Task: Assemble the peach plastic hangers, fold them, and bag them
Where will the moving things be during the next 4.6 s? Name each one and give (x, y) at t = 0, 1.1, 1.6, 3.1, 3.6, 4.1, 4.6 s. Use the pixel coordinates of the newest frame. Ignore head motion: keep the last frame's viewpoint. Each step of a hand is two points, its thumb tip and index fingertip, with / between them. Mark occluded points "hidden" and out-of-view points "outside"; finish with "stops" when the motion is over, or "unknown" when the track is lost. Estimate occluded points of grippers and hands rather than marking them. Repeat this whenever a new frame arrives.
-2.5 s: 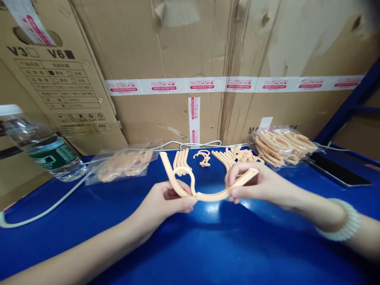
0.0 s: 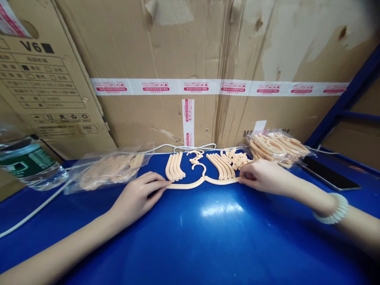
left hand: (164, 186)/(172, 186) (161, 185)/(164, 190) (162, 185)/(165, 187) (162, 184)/(164, 187) (159, 178)/(165, 181) (160, 177)/(171, 174) (157, 180)/(174, 175)
right hand: (242, 178)/(247, 183) (247, 179)/(245, 183) (246, 183)/(241, 179) (243, 182)/(252, 184) (245, 186)/(262, 189) (246, 178)/(256, 186) (201, 154)/(200, 153)

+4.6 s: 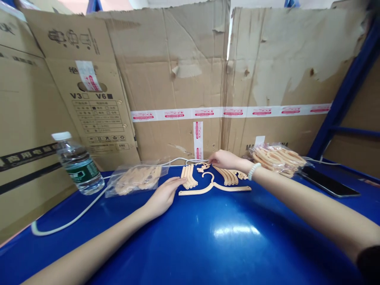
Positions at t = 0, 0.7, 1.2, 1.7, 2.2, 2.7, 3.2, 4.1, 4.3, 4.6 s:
peach plastic hanger hook: (204, 164) (204, 161) (200, 158) (198, 154) (224, 183) (223, 193) (220, 185) (226, 192) stops
curved peach hanger arm: (183, 173) (183, 173) (183, 173) (179, 175) (183, 166) (205, 188) (196, 193) (188, 215) (187, 219) (187, 220)
left hand: (176, 186)/(189, 181) (177, 188)/(190, 184) (178, 188)/(189, 185) (178, 187)/(185, 186) (184, 181)/(189, 183) (208, 202)/(201, 181) (213, 212)/(205, 206) (212, 216)/(208, 221) (212, 217)/(209, 225) (213, 218)/(209, 226)
right hand: (210, 164)/(210, 164) (207, 161)/(207, 158) (199, 162)/(197, 157) (198, 151)/(201, 152) (227, 173)/(228, 179) (226, 196)/(222, 199) (220, 208)/(228, 197) (218, 214)/(218, 211) stops

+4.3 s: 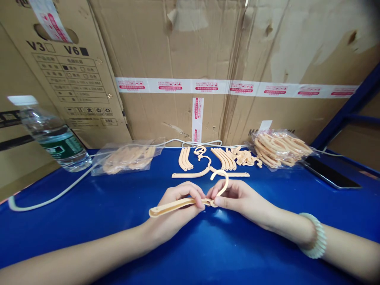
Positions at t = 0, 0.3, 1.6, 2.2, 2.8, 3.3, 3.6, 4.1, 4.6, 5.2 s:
peach plastic hanger hook: (224, 180) (222, 181) (222, 185) (220, 186) (216, 182) (215, 180) (214, 178) (208, 176) (205, 177) (199, 185)
curved peach hanger arm: (177, 206) (176, 207) (185, 193) (184, 191) (185, 186) (185, 185) (183, 183) (181, 183) (179, 183) (182, 184)
curved peach hanger arm: (220, 158) (220, 158) (220, 158) (220, 158) (220, 158) (220, 158) (219, 155) (222, 149) (215, 160) (222, 175)
left hand: (206, 204)/(202, 212) (206, 205)/(202, 213) (210, 210)/(202, 208) (211, 210)/(204, 209) (211, 209)/(201, 199) (214, 208)/(209, 201) (213, 205)/(210, 199) (213, 203)/(207, 198) (211, 201)/(205, 196) (211, 206)/(203, 198)
right hand: (213, 202)/(214, 199) (211, 204)/(213, 199) (207, 213)/(216, 207) (205, 210)/(212, 208) (209, 195)/(210, 199) (227, 161)/(223, 163) (223, 167)/(218, 170) (235, 151)/(227, 150) (224, 176)/(221, 159) (215, 195)/(212, 185)

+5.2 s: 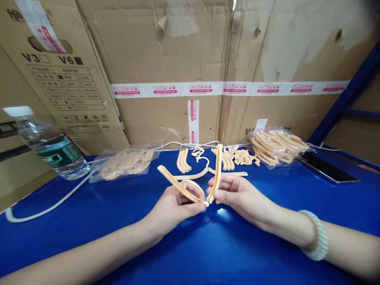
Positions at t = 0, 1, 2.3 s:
peach plastic hanger hook: (197, 187) (200, 183) (192, 168)
curved peach hanger arm: (179, 187) (182, 184) (171, 177)
curved peach hanger arm: (218, 176) (220, 180) (224, 182)
left hand: (208, 207)/(201, 200) (208, 208)/(197, 200) (200, 193)/(190, 189)
right hand: (212, 196)/(209, 186) (209, 205)/(209, 196) (216, 194)/(217, 186)

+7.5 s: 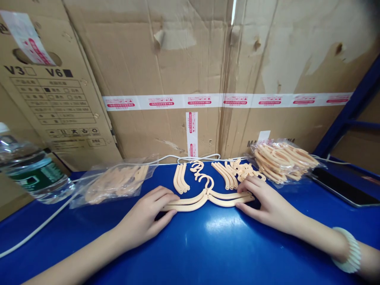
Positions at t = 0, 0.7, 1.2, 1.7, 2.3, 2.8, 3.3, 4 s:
curved peach hanger arm: (186, 207) (185, 208) (186, 208) (181, 214) stops
peach plastic hanger hook: (197, 166) (197, 166) (197, 166) (197, 166) (197, 166) (194, 168) (219, 155) (217, 219)
curved peach hanger arm: (176, 178) (176, 178) (176, 178) (176, 178) (176, 178) (170, 178) (169, 181) (199, 211)
left hand: (173, 208)/(181, 202) (172, 209)/(179, 203) (169, 202)/(177, 197) (158, 196)/(178, 189) (153, 204)/(180, 190) (156, 201)/(178, 193) (164, 195)/(173, 199) (193, 230)/(196, 229)
right hand: (238, 201)/(240, 197) (237, 202)/(240, 200) (239, 200)/(239, 193) (245, 186)/(245, 192) (211, 170)/(207, 173) (198, 170)/(198, 173) (214, 156)/(215, 161) (223, 212)/(219, 212)

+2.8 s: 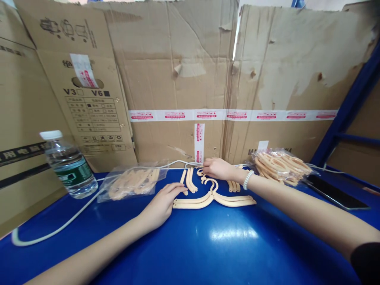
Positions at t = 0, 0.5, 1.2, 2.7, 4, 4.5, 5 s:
peach plastic hanger hook: (201, 172) (224, 159) (224, 208) (224, 206) (226, 209) (216, 197) (215, 196)
curved peach hanger arm: (182, 179) (181, 181) (209, 203) (191, 227) (199, 210) (193, 203) (192, 203)
left hand: (170, 198)/(189, 192) (178, 193)/(185, 197) (205, 217)/(207, 217) (215, 235)/(213, 234) (221, 235)/(210, 221) (216, 221)/(207, 209) (217, 222)/(207, 209)
right hand: (205, 174)/(205, 176) (220, 160)/(221, 164) (229, 202)/(225, 205) (217, 228)/(219, 227) (215, 230)/(219, 231) (234, 184)/(229, 183) (230, 186)/(228, 189)

